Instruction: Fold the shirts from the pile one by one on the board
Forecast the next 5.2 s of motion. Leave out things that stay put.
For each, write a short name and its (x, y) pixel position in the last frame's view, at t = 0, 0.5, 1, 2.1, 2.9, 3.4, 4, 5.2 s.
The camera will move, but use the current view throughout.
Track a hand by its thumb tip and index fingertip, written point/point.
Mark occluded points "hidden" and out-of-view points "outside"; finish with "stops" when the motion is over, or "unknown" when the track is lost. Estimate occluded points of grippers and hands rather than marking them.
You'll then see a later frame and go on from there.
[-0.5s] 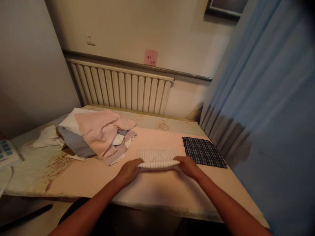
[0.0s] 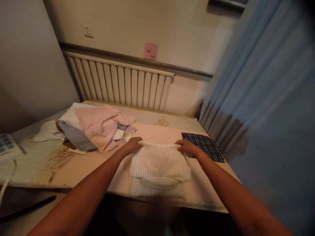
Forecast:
white striped shirt: (160, 165) (157, 166) (160, 139) (155, 158) (155, 158) (154, 164) stops
left hand: (141, 146)/(143, 145) (141, 146)/(143, 145) (142, 127)/(143, 127) (134, 163)/(133, 162) (135, 158)/(135, 159) unknown
right hand: (180, 149)/(175, 149) (174, 149)/(170, 149) (181, 132)/(177, 130) (181, 164)/(178, 163) (173, 158)/(171, 159) (175, 169)/(175, 171) (178, 172)/(177, 167) (168, 171)/(167, 163)

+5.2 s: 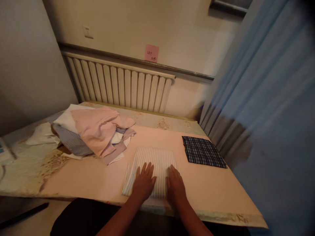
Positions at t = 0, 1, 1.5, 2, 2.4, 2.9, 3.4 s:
white striped shirt: (154, 171) (154, 171) (155, 172) (156, 169) (192, 145) (207, 144) (204, 148)
left hand: (154, 177)/(154, 166) (142, 170)/(138, 161) (136, 165)/(131, 162) (147, 159)/(145, 158) (183, 140)/(180, 137) (197, 138)/(196, 135) (192, 143)/(188, 140)
right hand: (170, 179)/(168, 169) (172, 177)/(171, 169) (177, 174)/(179, 169) (174, 167)/(173, 164) (208, 146)/(205, 141) (221, 145)/(219, 140) (219, 149)/(219, 144)

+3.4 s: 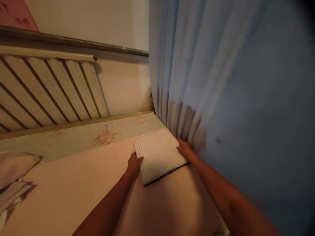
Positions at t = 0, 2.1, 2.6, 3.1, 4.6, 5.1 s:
white striped shirt: (160, 155) (161, 161) stops
pink buttoned shirt: (14, 168) hidden hidden outside outside outside

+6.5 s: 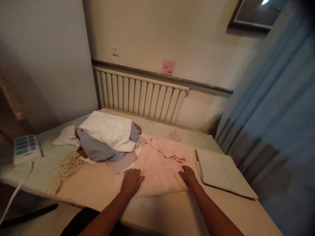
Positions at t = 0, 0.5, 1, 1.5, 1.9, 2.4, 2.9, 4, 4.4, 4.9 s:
pink buttoned shirt: (161, 167) (164, 190) stops
left hand: (143, 176)/(140, 175) outside (143, 202)/(147, 197) (163, 224)/(167, 213) (164, 225)/(167, 218) (166, 233)/(171, 228) outside/(174, 225) outside/(176, 229) outside/(173, 235) (165, 229)/(168, 227)
right hand: (181, 172)/(180, 168) (198, 223)/(196, 228) (197, 219)/(193, 217) outside/(193, 233) outside outside outside/(176, 235) outside/(179, 234) outside (191, 231)/(187, 233)

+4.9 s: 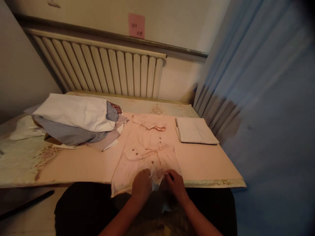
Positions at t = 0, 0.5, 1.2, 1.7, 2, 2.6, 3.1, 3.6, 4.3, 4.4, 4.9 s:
left hand: (148, 179)/(150, 177) (139, 170)/(142, 167) (140, 170)/(142, 166) (140, 169)/(142, 166) (140, 169)/(143, 165) (145, 171)/(149, 168) (151, 170)/(155, 162) (153, 174)/(156, 164) (141, 157)/(143, 152) (138, 152)/(139, 147) (136, 148)/(139, 148)
right hand: (167, 174)/(165, 176) (166, 183)/(159, 182) (162, 180)/(160, 182) (159, 186)/(155, 185) (158, 191)/(154, 190) (148, 197)/(145, 190) (165, 184)/(163, 181) (167, 180)/(163, 182) (161, 167)/(159, 158) stops

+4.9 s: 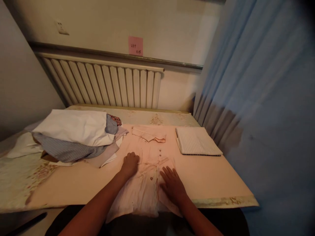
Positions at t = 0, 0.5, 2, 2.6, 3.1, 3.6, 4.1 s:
pink buttoned shirt: (148, 167) (146, 168) (142, 160) (142, 160) (142, 160) (137, 161) (138, 161)
left hand: (135, 163)/(138, 162) (146, 185)/(147, 185) (143, 173)/(147, 174) (143, 174)/(146, 175) (143, 174)/(146, 174) (139, 169)/(142, 171) (136, 165)/(138, 166)
right hand: (162, 183)/(160, 173) (162, 183)/(160, 172) (164, 173)/(162, 165) (157, 154)/(155, 152) (157, 154)/(154, 147) (158, 157)/(158, 160) (159, 186)/(156, 186)

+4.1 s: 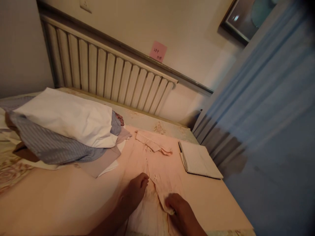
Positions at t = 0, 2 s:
pink buttoned shirt: (152, 176) (148, 159)
right hand: (172, 212)/(169, 211) (168, 130)/(167, 131)

